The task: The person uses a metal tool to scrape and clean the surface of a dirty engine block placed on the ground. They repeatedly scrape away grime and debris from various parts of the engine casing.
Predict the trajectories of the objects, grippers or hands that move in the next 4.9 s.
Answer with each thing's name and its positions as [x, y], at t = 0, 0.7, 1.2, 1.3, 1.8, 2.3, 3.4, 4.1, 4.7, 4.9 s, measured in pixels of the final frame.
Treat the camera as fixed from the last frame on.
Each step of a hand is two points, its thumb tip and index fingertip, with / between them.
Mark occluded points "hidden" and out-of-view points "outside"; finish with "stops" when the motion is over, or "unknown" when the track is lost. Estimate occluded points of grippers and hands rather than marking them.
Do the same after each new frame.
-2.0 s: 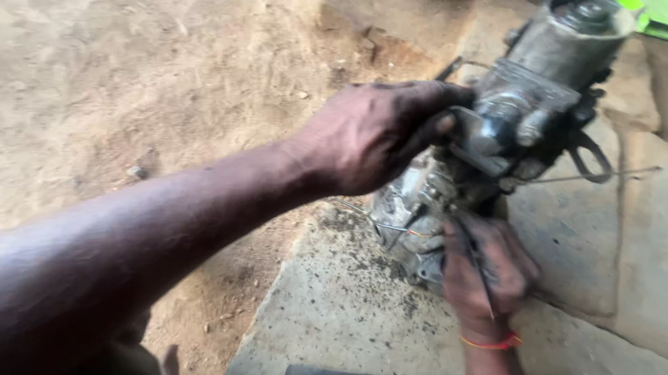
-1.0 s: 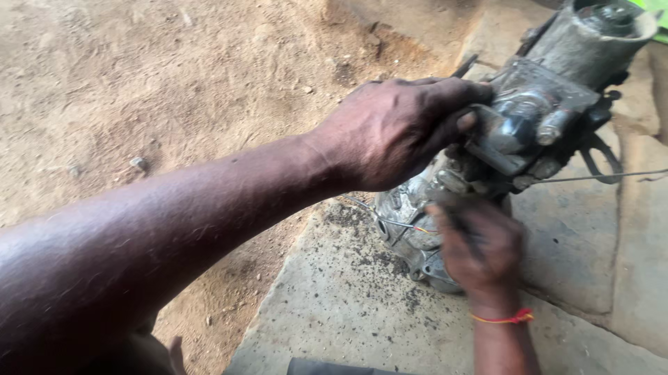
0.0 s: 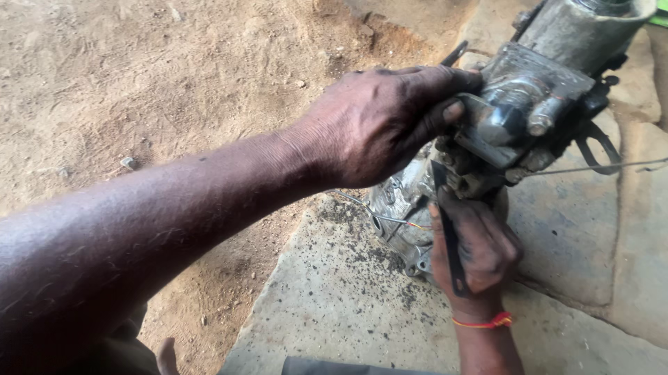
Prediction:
flat metal scraper blade: [449, 231] [504, 254] [530, 235] [524, 236] [517, 231] [520, 239] [492, 243] [489, 226] [496, 219] [493, 212]
left hand: [457, 109]/[472, 78] [463, 107]/[471, 77] [465, 105]/[480, 76] [467, 105]/[483, 76] [467, 107]/[482, 74] [467, 106]/[482, 74] [466, 108]/[482, 75] [458, 107]/[474, 74] [406, 203]/[424, 157] [412, 201]/[430, 165]
right hand: [438, 203]/[444, 194] [490, 210]/[491, 217] [499, 204]/[495, 209] [495, 203]/[494, 209] [490, 193]/[486, 200] [489, 204]/[487, 208] [462, 208]/[465, 213] [466, 193]/[461, 197] [472, 187]/[459, 201] [463, 183]/[456, 203]

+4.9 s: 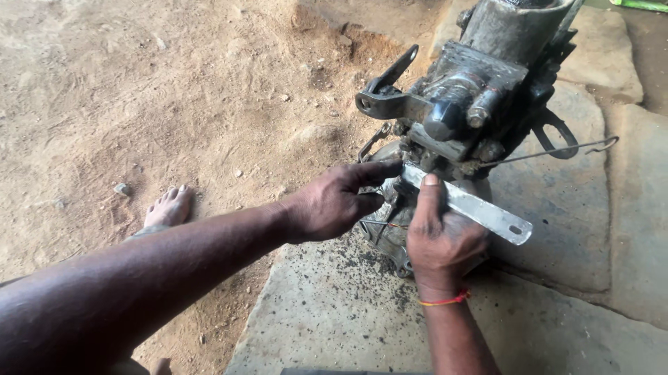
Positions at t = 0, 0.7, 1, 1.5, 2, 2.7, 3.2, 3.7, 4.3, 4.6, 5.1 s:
flat metal scraper blade: [467, 204] [438, 231] [389, 244] [365, 245] [380, 241] [384, 225] [379, 221] [418, 227] [430, 233] [419, 234] [388, 235]
left hand: [384, 200]/[402, 163] [368, 197]/[384, 170] [351, 218]/[373, 198] [330, 191]/[361, 170] [338, 212]/[363, 151] [333, 232]/[361, 169] [327, 227]/[354, 166] [316, 228]/[351, 175] [333, 240]/[352, 215] [330, 241]/[347, 216] [344, 217]/[344, 215]
right hand: [434, 179]/[432, 199] [419, 198]/[423, 192] [371, 208]/[376, 190] [356, 222]/[354, 200] [365, 219]/[373, 195] [371, 201]/[375, 175] [366, 201]/[368, 176] [406, 198]/[412, 177] [413, 207]/[422, 188] [404, 205]/[410, 193] [378, 206]/[376, 184]

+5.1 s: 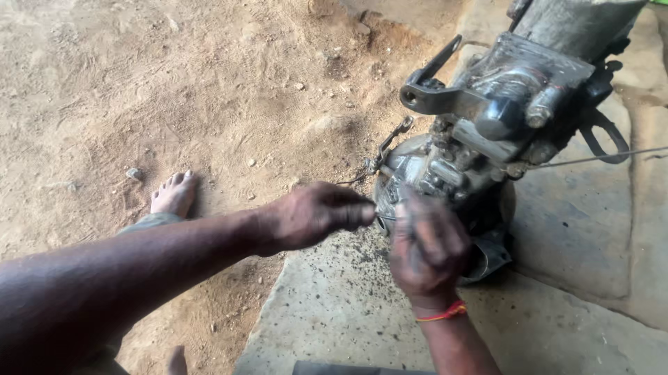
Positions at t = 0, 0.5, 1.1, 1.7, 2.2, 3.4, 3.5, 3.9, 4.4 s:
flat metal scraper blade: [415, 234] [382, 168] [416, 171] [415, 168] [418, 170] [412, 170] [414, 170] stops
left hand: [368, 214]/[364, 211] [375, 178]/[379, 167] [401, 187]/[433, 167] [397, 178]/[424, 163] [388, 184]/[430, 167] [392, 177]/[426, 161] [393, 180]/[417, 165] [407, 185]/[431, 163] [395, 186]/[423, 164]
right hand: [405, 204]/[405, 181] [397, 213]/[421, 179] [405, 209]/[416, 192] [402, 210]/[415, 192] stops

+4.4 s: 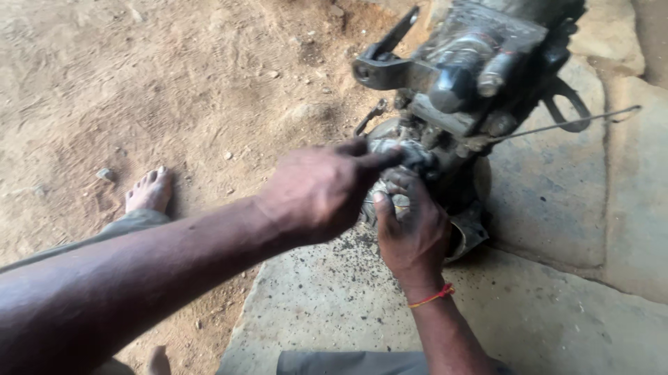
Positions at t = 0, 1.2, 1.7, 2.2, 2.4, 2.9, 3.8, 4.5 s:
flat metal scraper blade: [392, 158] [395, 155] [405, 162] [400, 153] [406, 160] [392, 149] [400, 162] [380, 177]
left hand: [369, 171]/[398, 148] [375, 170]/[403, 144] [393, 180]/[416, 153] [391, 164]/[411, 144] [380, 177]/[409, 156] [365, 159]/[398, 138] [377, 178]/[411, 160] [363, 187]/[388, 156]
right hand: [376, 192]/[388, 179] [381, 194]/[393, 179] [388, 195]/[402, 175] [384, 192]/[398, 178] [388, 190]/[404, 173] [383, 191]/[396, 176] [383, 193]/[396, 181] [468, 189]/[468, 189]

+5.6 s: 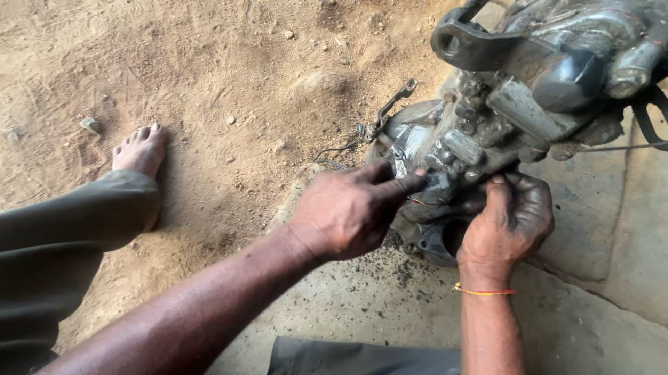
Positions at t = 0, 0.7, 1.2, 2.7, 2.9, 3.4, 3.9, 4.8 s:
flat metal scraper blade: [417, 187] [400, 162] [406, 172] [410, 169] [382, 136] [407, 153] [411, 161] [407, 200]
left hand: [396, 202]/[424, 176] [373, 169]/[406, 151] [389, 181]/[418, 156] [382, 183]/[411, 153] [377, 153]/[392, 122] [401, 170]/[418, 148] [404, 176]/[416, 147] [408, 213]/[402, 189]
right hand: [497, 180]/[500, 181] [497, 173]/[495, 179] [491, 178]/[495, 180] [479, 174]/[490, 185] [474, 172]/[485, 193] [483, 173]/[493, 185] [477, 171]/[488, 186] [482, 171]/[488, 190]

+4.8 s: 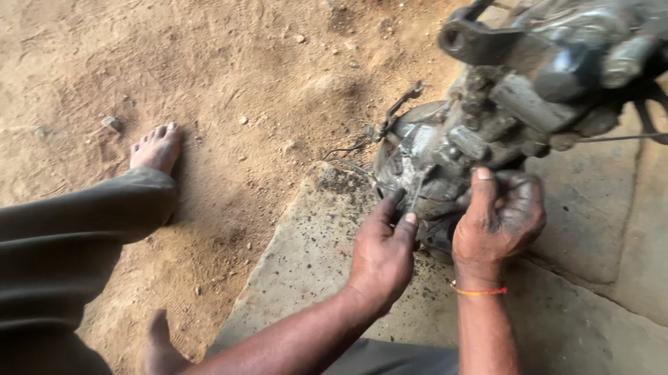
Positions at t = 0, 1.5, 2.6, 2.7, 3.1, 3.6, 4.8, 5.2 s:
flat metal scraper blade: [412, 198] [474, 201] [461, 200] [457, 209] [445, 205] [488, 221] [448, 196] [443, 192]
left hand: [412, 210]/[407, 187] [477, 192]/[472, 206] [462, 186]/[458, 205] [461, 185]/[458, 205] [442, 186]/[448, 198] [465, 201]/[473, 211] [439, 187]/[451, 201] [438, 186]/[449, 201]
right hand: [484, 170]/[490, 188] [503, 231]/[489, 216] [483, 222]/[474, 208] [472, 222]/[462, 211] [456, 223]/[447, 206] [491, 244]/[491, 216] [458, 226]/[464, 203] [450, 224]/[455, 196]

